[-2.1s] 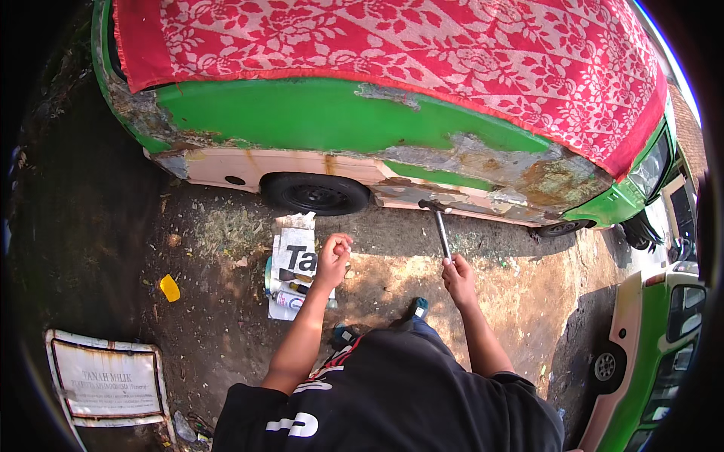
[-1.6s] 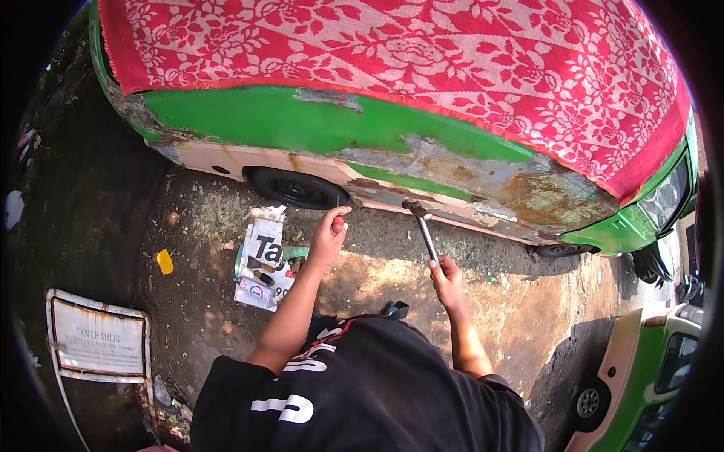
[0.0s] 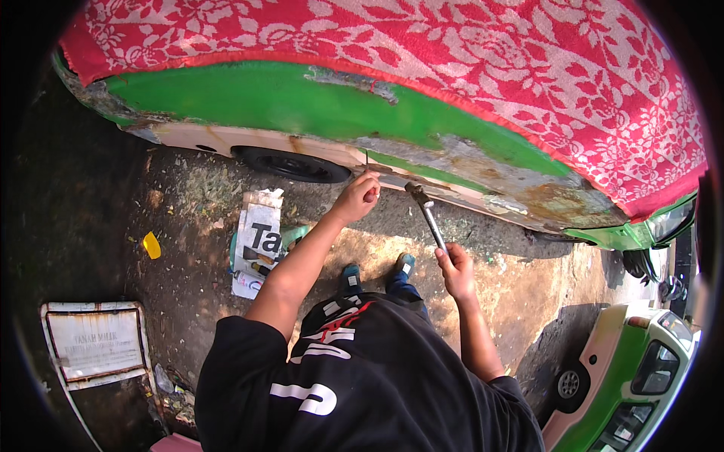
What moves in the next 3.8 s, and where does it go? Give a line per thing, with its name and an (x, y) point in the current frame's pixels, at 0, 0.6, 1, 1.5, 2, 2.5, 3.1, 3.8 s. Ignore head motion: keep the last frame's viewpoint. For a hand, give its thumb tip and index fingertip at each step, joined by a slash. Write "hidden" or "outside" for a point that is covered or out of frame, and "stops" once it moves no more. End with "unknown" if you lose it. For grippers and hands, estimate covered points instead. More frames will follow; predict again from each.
metal hammer: (433, 224) (431, 225) (433, 223) (424, 228) (433, 236) (469, 243) (449, 232) (436, 230)
red-handled screwdriver: (369, 186) (366, 183) (375, 185) (370, 186) (379, 186) (403, 187) (400, 190) (406, 187)
left hand: (376, 194)/(374, 192) (371, 191)/(372, 189) (387, 195)/(385, 192) (388, 198)/(372, 195) (391, 203)/(394, 200) (416, 200)/(420, 203) (404, 202)/(415, 197) (411, 191)/(416, 190)
right hand: (436, 251)/(436, 253) (436, 250)/(437, 252) (437, 248)/(437, 249) (431, 251)/(433, 252) (437, 257)/(438, 258) (462, 262)/(460, 266) (445, 247)/(438, 255) (430, 244)/(420, 241)

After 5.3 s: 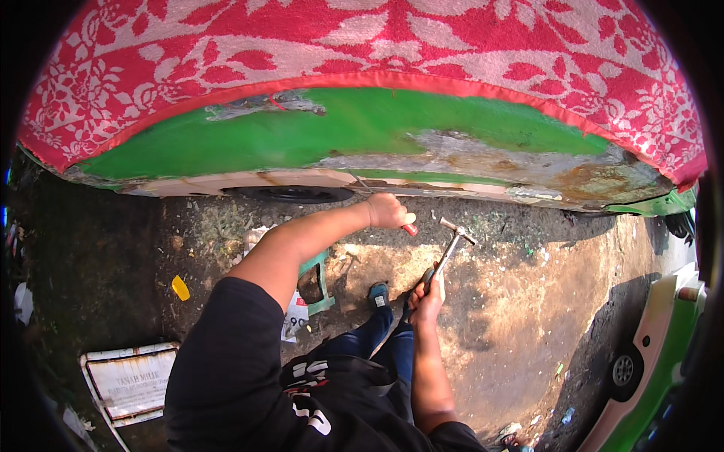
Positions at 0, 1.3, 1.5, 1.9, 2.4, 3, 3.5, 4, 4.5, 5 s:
metal hammer: (445, 259) (452, 267) (448, 260) (434, 252) (460, 248) (526, 265) (552, 242) (540, 230) (514, 232) (512, 230)
red-handled screwdriver: (390, 211) (400, 202) (402, 199) (399, 196) (376, 196) (369, 230) (398, 215) (410, 210) (405, 207) (406, 204)
left hand: (403, 222)/(401, 218) (412, 208)/(409, 203) (414, 205)/(412, 199) (408, 204)/(409, 196) (391, 211)/(391, 200) (378, 233)/(373, 222) (409, 215)/(402, 212) (420, 212)/(418, 205) (406, 214)/(414, 196) (408, 211)/(415, 196)
right hand: (437, 276)/(435, 264) (438, 278)/(436, 265) (440, 278)/(438, 265) (431, 273)/(428, 261) (455, 272)/(453, 257) (521, 288)/(518, 269) (554, 269)/(547, 252) (547, 261)/(537, 241) (519, 267)/(512, 245) (515, 265)/(508, 243)

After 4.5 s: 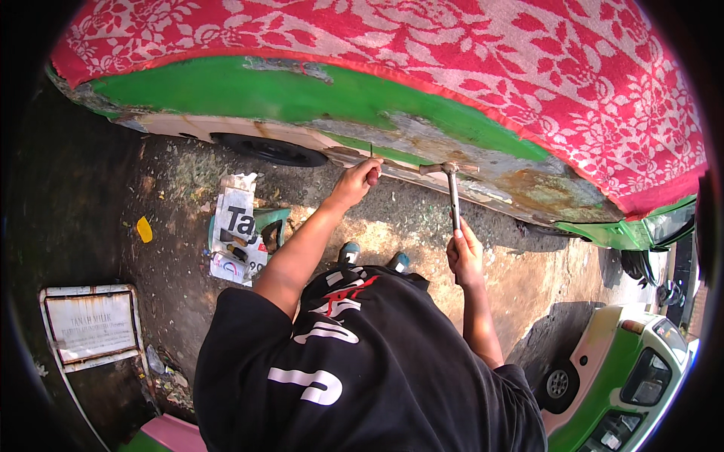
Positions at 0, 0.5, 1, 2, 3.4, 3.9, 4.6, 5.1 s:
metal hammer: (456, 205) (454, 202) (443, 200) (428, 215) (418, 215) (419, 217) (401, 210) (421, 215)
right hand: (456, 232)/(453, 215) (452, 229)/(450, 213) (443, 229)/(442, 213) (430, 239)/(435, 222) (423, 237)/(427, 219) (424, 239)/(427, 221) (414, 237)/(414, 217) (427, 239)/(431, 219)

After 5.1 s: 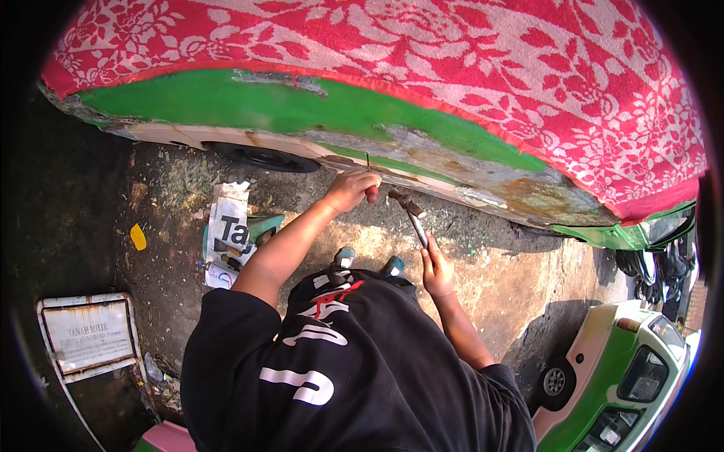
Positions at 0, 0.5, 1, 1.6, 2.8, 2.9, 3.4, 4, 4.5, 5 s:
metal hammer: (417, 227) (424, 230) (417, 233) (411, 231) (418, 240) (432, 239) (457, 255) (447, 254) (440, 249) (418, 250)
red-handled screwdriver: (370, 185) (374, 187) (375, 186) (372, 182) (371, 189) (377, 188) (397, 200) (402, 199) stops
left hand: (369, 190)/(376, 184) (373, 190)/(378, 187) (372, 188)/(379, 183) (369, 187)/(378, 181) (366, 190)/(375, 184) (374, 194)/(385, 190) (398, 207)/(404, 205) (402, 212)/(406, 205) (403, 210)/(407, 204) (406, 202)/(407, 202)
right hand: (423, 251)/(428, 231) (428, 253)/(434, 234) (423, 254)/(427, 236) (421, 253)/(423, 235) (423, 258)/(426, 241) (436, 259)/(441, 244) (446, 272)/(453, 263) (438, 270)/(443, 262) (432, 264)/(435, 257) (416, 262)/(412, 252)

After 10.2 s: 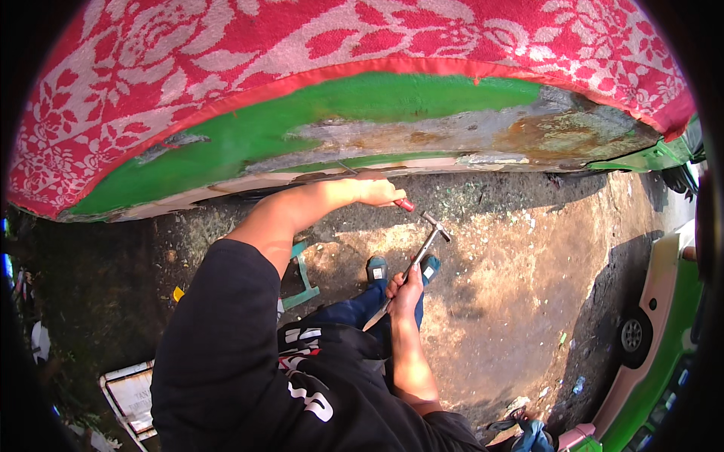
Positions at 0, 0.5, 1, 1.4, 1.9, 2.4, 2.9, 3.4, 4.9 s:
metal hammer: (421, 253) (430, 251) (431, 250) (414, 254) (418, 255) (433, 252) (435, 253) (433, 249) (438, 262)
right hand: (414, 268)/(409, 257) (421, 265)/(417, 254) (428, 268)/(423, 258) (418, 269)/(414, 258) (416, 270)/(413, 258) (426, 263)/(423, 251) (422, 263)/(420, 252) (424, 262)/(421, 251) (433, 275)/(431, 265)

